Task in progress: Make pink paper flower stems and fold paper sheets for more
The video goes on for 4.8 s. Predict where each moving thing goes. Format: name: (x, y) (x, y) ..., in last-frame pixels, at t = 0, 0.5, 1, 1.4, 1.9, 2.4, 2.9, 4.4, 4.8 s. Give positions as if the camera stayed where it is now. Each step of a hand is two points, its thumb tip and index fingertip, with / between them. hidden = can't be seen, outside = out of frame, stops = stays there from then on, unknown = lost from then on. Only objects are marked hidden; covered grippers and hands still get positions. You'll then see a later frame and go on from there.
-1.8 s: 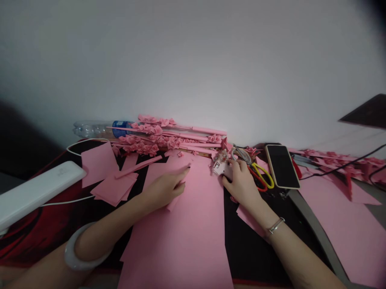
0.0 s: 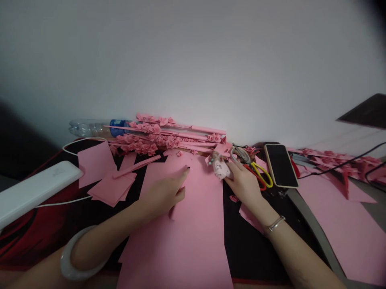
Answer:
white hot glue gun with colorful nozzle: (221, 168) (210, 179) (224, 167) (230, 164) (223, 170) (221, 171) (224, 169) (225, 164) (223, 163)
left hand: (182, 188)/(187, 168) (181, 188)/(191, 177) stops
right hand: (227, 173)/(225, 165) (218, 182)/(213, 176) (219, 175)/(225, 180) (219, 169)/(218, 175) (216, 178)/(219, 186) (216, 179)/(217, 186) (218, 175)/(218, 180) (220, 166)/(215, 172) (216, 162)/(213, 169)

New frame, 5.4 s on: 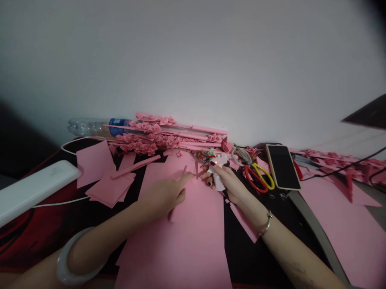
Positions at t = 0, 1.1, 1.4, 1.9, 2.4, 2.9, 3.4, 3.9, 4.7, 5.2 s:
white hot glue gun with colorful nozzle: (217, 163) (214, 165) (219, 164) (248, 154) (216, 176) (212, 182) stops
left hand: (181, 190)/(190, 175) (181, 190)/(193, 178) (180, 190)/(192, 180) (180, 190)/(191, 176) (180, 190)/(185, 170) (180, 194)/(184, 173) stops
right hand: (210, 164)/(205, 168) (207, 168)/(205, 176) (210, 167)/(207, 173) (240, 156)/(237, 162) (211, 180)/(214, 191) (208, 188)/(211, 198) (207, 190)/(212, 200) (206, 190)/(212, 201) (220, 172)/(212, 197) (222, 165)/(209, 196)

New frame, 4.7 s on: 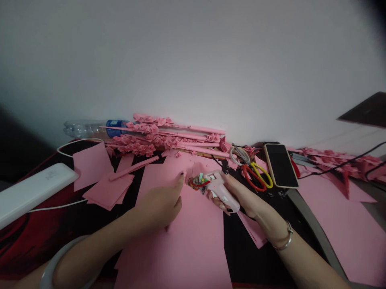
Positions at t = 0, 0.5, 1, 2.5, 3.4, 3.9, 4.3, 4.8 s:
white hot glue gun with colorful nozzle: (213, 183) (212, 182) (212, 183) (212, 178) (213, 173) (212, 180) (211, 184) (211, 188)
right hand: (218, 172)/(211, 197) (221, 165)/(208, 196) (224, 164)/(210, 197) (222, 165)/(210, 193) (222, 161)/(210, 185) (222, 165)/(210, 194) (219, 168)/(210, 201) (217, 170)/(210, 203)

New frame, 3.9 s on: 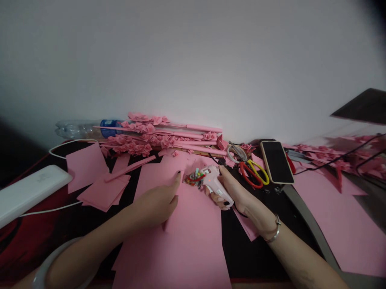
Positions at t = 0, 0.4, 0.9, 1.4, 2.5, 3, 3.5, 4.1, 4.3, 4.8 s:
white hot glue gun with colorful nozzle: (209, 178) (208, 182) (208, 186) (208, 188) (206, 205) (204, 212) (202, 216) (204, 212) (205, 207) (206, 200)
right hand: (219, 163)/(208, 192) (216, 166)/(208, 199) (214, 169)/(207, 201) (214, 170)/(207, 201) (212, 182)/(205, 216) (209, 190)/(206, 224) (207, 195)/(204, 229) (209, 191)/(206, 225) (210, 187)/(207, 221) (212, 180)/(207, 213)

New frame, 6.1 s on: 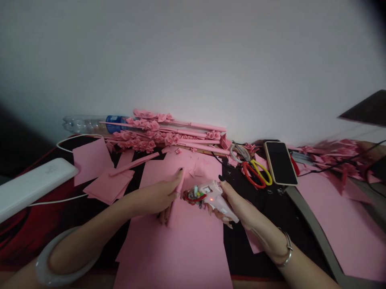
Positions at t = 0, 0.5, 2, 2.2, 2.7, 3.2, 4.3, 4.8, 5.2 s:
white hot glue gun with colorful nozzle: (210, 194) (211, 189) (214, 172) (219, 171) (226, 170) stops
left hand: (177, 194)/(181, 173) (178, 194)/(181, 171) (177, 195)/(180, 172) (178, 195)/(180, 173) (177, 188)/(182, 172) (172, 194)/(183, 173) (186, 188)/(188, 172) (181, 192)/(184, 173) (184, 192)/(188, 173)
right hand: (218, 177)/(211, 209) (218, 175)/(210, 204) (225, 161)/(208, 182) (231, 161)/(211, 177) (243, 165)/(217, 176) (242, 165)/(219, 173) (241, 166)/(218, 177) (241, 166)/(218, 174) (240, 165)/(218, 174)

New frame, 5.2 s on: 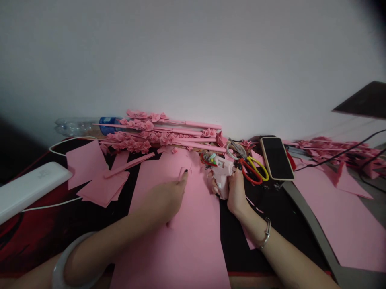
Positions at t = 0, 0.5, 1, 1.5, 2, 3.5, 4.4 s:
white hot glue gun with colorful nozzle: (221, 167) (223, 165) (220, 166) (223, 166) (221, 169) (235, 166) (235, 166)
rolled pink paper tube: (175, 197) (174, 196) (175, 196) (175, 197) (176, 197) (169, 181) (169, 175)
left hand: (180, 192)/(184, 172) (178, 188)/(179, 172) (181, 190)/(185, 173) (177, 188)/(178, 168) (176, 188)/(179, 167) (182, 174)/(183, 171) (173, 162)/(179, 173)
right hand: (234, 162)/(213, 172) (240, 161)/(212, 172) (235, 163)/(212, 174) (235, 164)/(212, 175) (231, 164)/(211, 178) (224, 168)/(223, 172) (224, 168)/(221, 172)

